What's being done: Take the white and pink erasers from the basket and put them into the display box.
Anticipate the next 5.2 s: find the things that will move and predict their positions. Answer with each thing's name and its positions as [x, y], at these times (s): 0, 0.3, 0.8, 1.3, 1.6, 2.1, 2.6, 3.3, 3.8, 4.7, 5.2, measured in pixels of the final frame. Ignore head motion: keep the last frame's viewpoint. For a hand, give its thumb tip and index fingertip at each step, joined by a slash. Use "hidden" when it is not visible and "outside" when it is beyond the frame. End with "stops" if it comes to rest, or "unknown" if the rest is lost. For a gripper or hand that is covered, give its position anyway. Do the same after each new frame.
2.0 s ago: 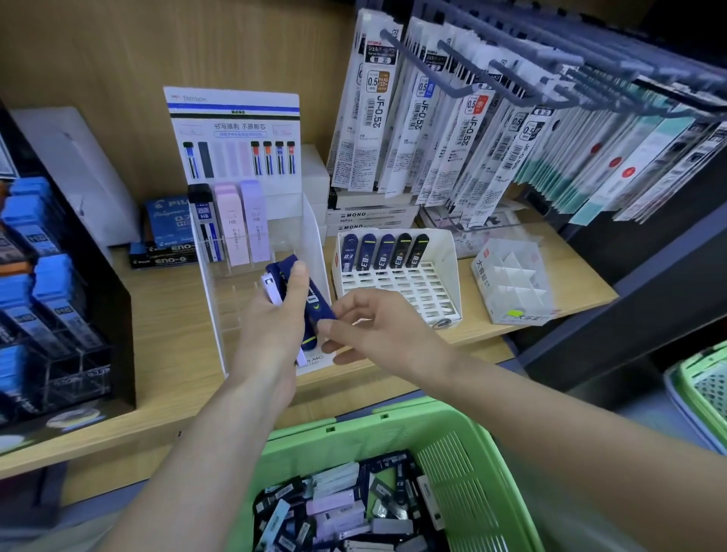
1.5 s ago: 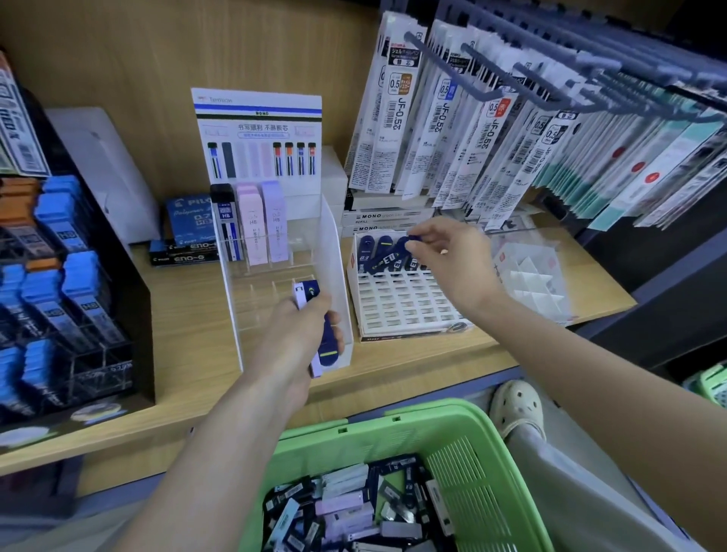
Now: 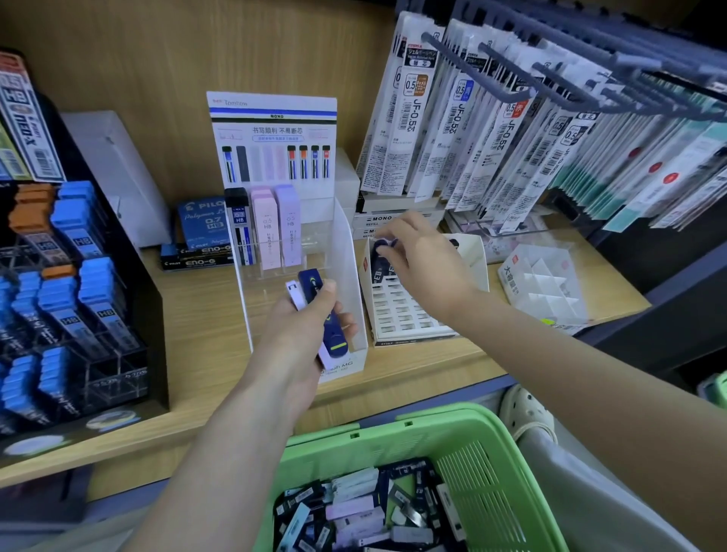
navy blue lead case: [324, 313] [317, 293] [399, 253] [406, 263] [401, 262] stops
greyish white lead case: hidden [350, 349] [341, 342] [343, 347] [345, 345] [342, 339] [333, 311] [359, 305] [327, 283] [318, 193] [326, 190]
lavender lead case: [301, 305] [304, 316] [322, 331] [323, 329] [323, 328] [320, 326] [312, 318] [275, 333] [231, 303] [215, 291] [225, 297]
left hand: [335, 276]/[338, 287] [321, 260]/[337, 271] [351, 281]/[354, 311] [347, 291]/[349, 303] [346, 291]/[349, 303] [343, 286]/[346, 296] [325, 266]/[335, 270] [321, 298]/[327, 304] [282, 279]/[277, 279] [227, 273]/[242, 281] [236, 288]/[257, 272]
right hand: [381, 241]/[377, 233] [327, 324]/[339, 326] [434, 258]/[432, 254] [424, 245]/[413, 244] [413, 241]/[402, 237] [407, 246]/[401, 240] [340, 317]/[332, 342] [365, 320]/[347, 266] [320, 274]/[324, 261] [314, 196]/[304, 193] [323, 185]/[313, 154]

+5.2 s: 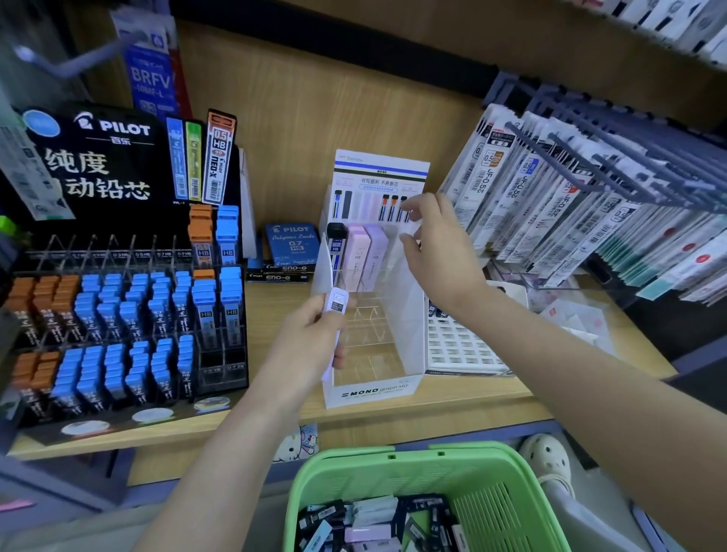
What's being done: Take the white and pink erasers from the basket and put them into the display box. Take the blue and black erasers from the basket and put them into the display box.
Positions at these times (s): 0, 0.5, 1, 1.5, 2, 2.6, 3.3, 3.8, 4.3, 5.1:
greyish white lead case: [407, 233] [397, 257] [397, 257] [397, 257] [397, 257] [397, 257] [397, 257] [397, 257] [397, 257] hidden
lavender lead case: [334, 313] [372, 328] [389, 329] [405, 352] [413, 253] [380, 251] [373, 259] [368, 267] stops
left hand: [338, 307]/[362, 296] [384, 321]/[384, 334] [385, 312]/[389, 306] [403, 324]/[406, 310] [343, 317]/[351, 279] [339, 311]/[349, 274] [317, 310]/[327, 286] [375, 392]/[362, 379] outside/[384, 542] outside
right hand: [407, 230]/[403, 204] [396, 326]/[398, 319] [417, 366]/[420, 343] [399, 354]/[405, 340] [410, 253]/[421, 251] [392, 234]/[379, 227] [381, 243]/[378, 239] [459, 366]/[444, 357] outside/[439, 519] outside

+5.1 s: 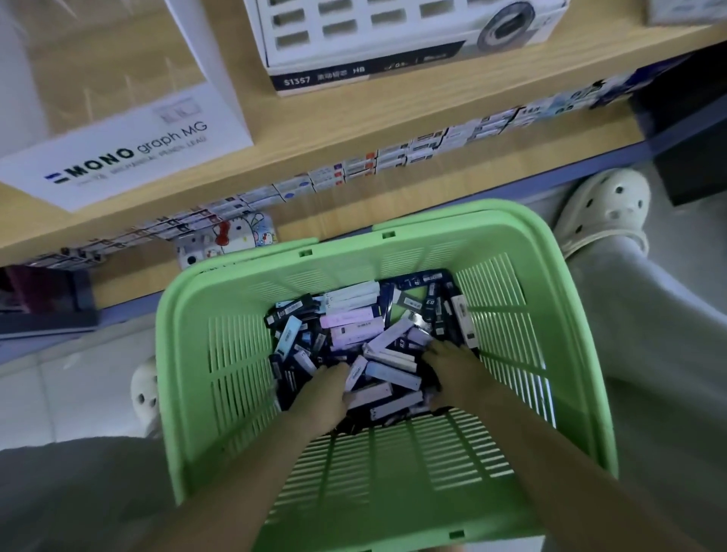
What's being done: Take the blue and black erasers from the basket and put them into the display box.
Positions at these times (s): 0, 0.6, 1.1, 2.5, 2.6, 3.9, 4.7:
pink lead case: hidden hidden hidden hidden hidden [338, 372] [171, 245]
black-capped blue striped lead case: hidden hidden hidden hidden hidden [321, 389] [126, 257]
lavender lead case: hidden hidden [361, 358] [279, 354] [280, 356] [300, 402] [86, 269]
white-capped dark lead case: hidden [428, 357] [368, 328] [288, 331] [288, 333] [252, 358] outside
lavender lead case: hidden [361, 346] [352, 334] [267, 342] [267, 344] hidden hidden
left hand: [355, 389]/[349, 384] [371, 361]/[373, 360] [381, 346]/[388, 334] [296, 351]/[297, 350] [296, 355]/[296, 354] [316, 365]/[318, 366] [89, 172]/[35, 139]
right hand: [426, 397]/[417, 352] [413, 368]/[423, 357] [374, 331]/[367, 332] [377, 388]/[376, 374] [373, 408]/[377, 375] [349, 432]/[346, 393] unknown

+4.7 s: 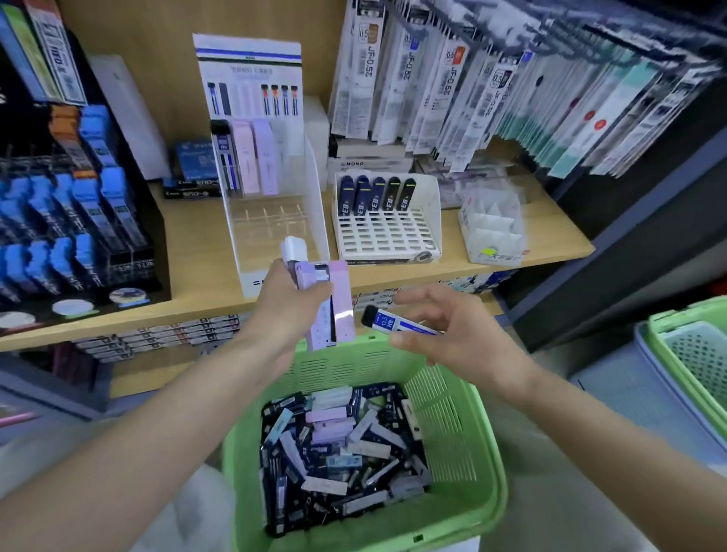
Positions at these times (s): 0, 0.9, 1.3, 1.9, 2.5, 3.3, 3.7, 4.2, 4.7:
black-capped blue striped lead case: [400, 323] [328, 209] [247, 137] [233, 154] [230, 155] [221, 154] stops
pink lead case: [341, 300] [249, 220] [220, 208] [208, 216] [214, 218] [260, 123] [238, 137] [232, 150] [236, 157]
black-capped blue striped lead case: [326, 303] [244, 232] [221, 224] [211, 232] [214, 234] [244, 239] [240, 237] [230, 233] [230, 231]
lavender lead case: [312, 305] [228, 232] [201, 221] [194, 230] [197, 233] [231, 242] [227, 240] [216, 237] [214, 235]
white-capped dark lead case: [294, 255] [194, 191] [161, 183] [154, 189] [161, 192] [202, 196] [197, 194] [185, 191] [179, 191]
left hand: [328, 280]/[319, 272] [235, 209]/[232, 207] [204, 196]/[196, 189] [198, 207]/[191, 200] [204, 209]/[199, 204] [241, 214]/[241, 211] [240, 209]/[235, 203] [231, 206]/[229, 200] [227, 206]/[224, 204]
right hand: [385, 334]/[387, 300] [322, 196]/[324, 215] [233, 128]/[247, 100] [226, 142]/[219, 129] [217, 115]/[218, 112] [270, 113]/[280, 99] [247, 131]/[248, 114] [238, 137]/[234, 123] [248, 146]/[249, 136]

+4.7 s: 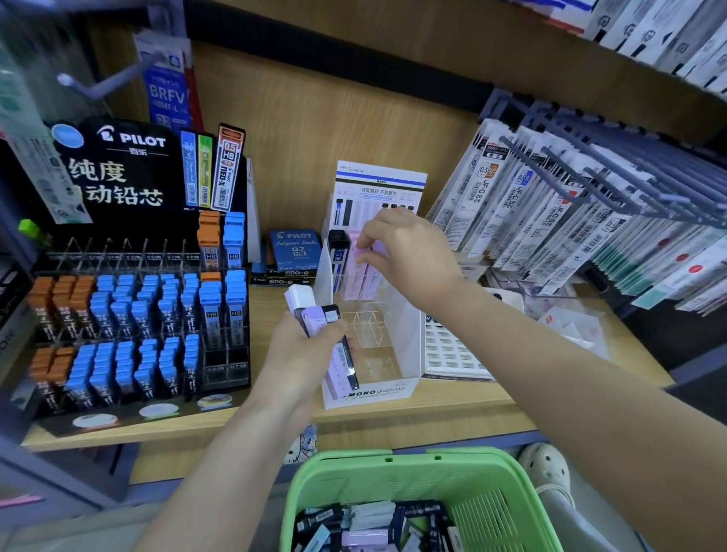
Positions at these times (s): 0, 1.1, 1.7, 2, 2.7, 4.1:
black-capped blue striped lead case: [343, 348] [395, 319] [392, 257] [355, 238] [342, 255] [338, 272]
lavender lead case: [327, 351] [362, 336] [332, 341] [328, 358] [318, 347] [384, 331]
white-capped dark lead case: [300, 302] [354, 311] [320, 308] [314, 310] [292, 312] [347, 328]
lavender lead case: hidden hidden [309, 306] [304, 312] [278, 311] [336, 323]
left hand: [343, 320]/[342, 319] [387, 335]/[374, 321] [352, 307]/[344, 329] [344, 320]/[345, 331] [322, 311]/[329, 320] [369, 338]/[374, 337]
right hand: [362, 256]/[366, 247] [413, 310]/[396, 296] [416, 245]/[410, 233] [366, 222]/[360, 208] [343, 239]/[339, 230] [398, 311]/[397, 306]

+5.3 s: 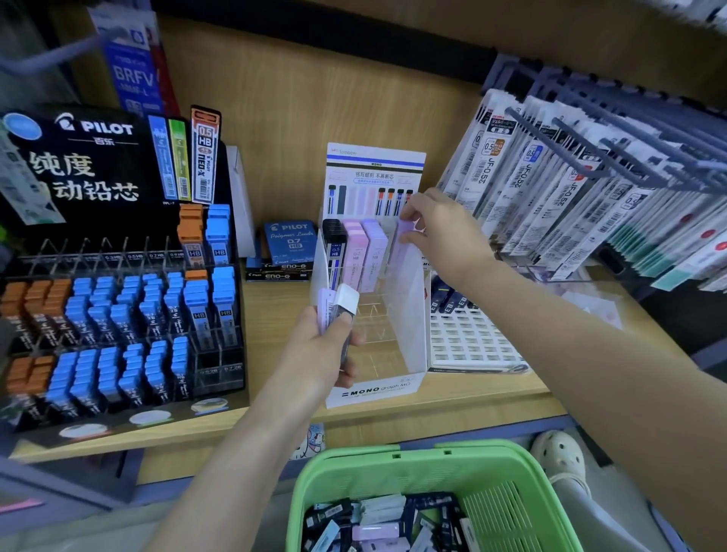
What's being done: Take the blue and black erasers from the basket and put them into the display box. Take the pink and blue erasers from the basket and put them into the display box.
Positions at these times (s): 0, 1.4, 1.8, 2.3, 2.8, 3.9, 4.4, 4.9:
white-capped dark lead case: [343, 313] [644, 300] [598, 298] [574, 302] [574, 313] hidden hidden hidden
lavender lead case: [324, 310] [482, 350] [500, 345] [521, 334] [521, 343] [457, 359] [445, 246] [407, 238]
left hand: [345, 309]/[352, 310] [489, 346]/[506, 353] [504, 345]/[508, 347] [526, 331]/[528, 333] [514, 348]/[521, 343] [497, 346]/[475, 345] [407, 259]/[422, 250] [371, 254]/[380, 241]
right hand: [404, 231]/[406, 215] [657, 291]/[657, 285] [602, 289]/[602, 280] [576, 295]/[580, 281] [592, 299]/[588, 271] [472, 337]/[463, 322] [466, 231]/[464, 220] [415, 217]/[411, 208]

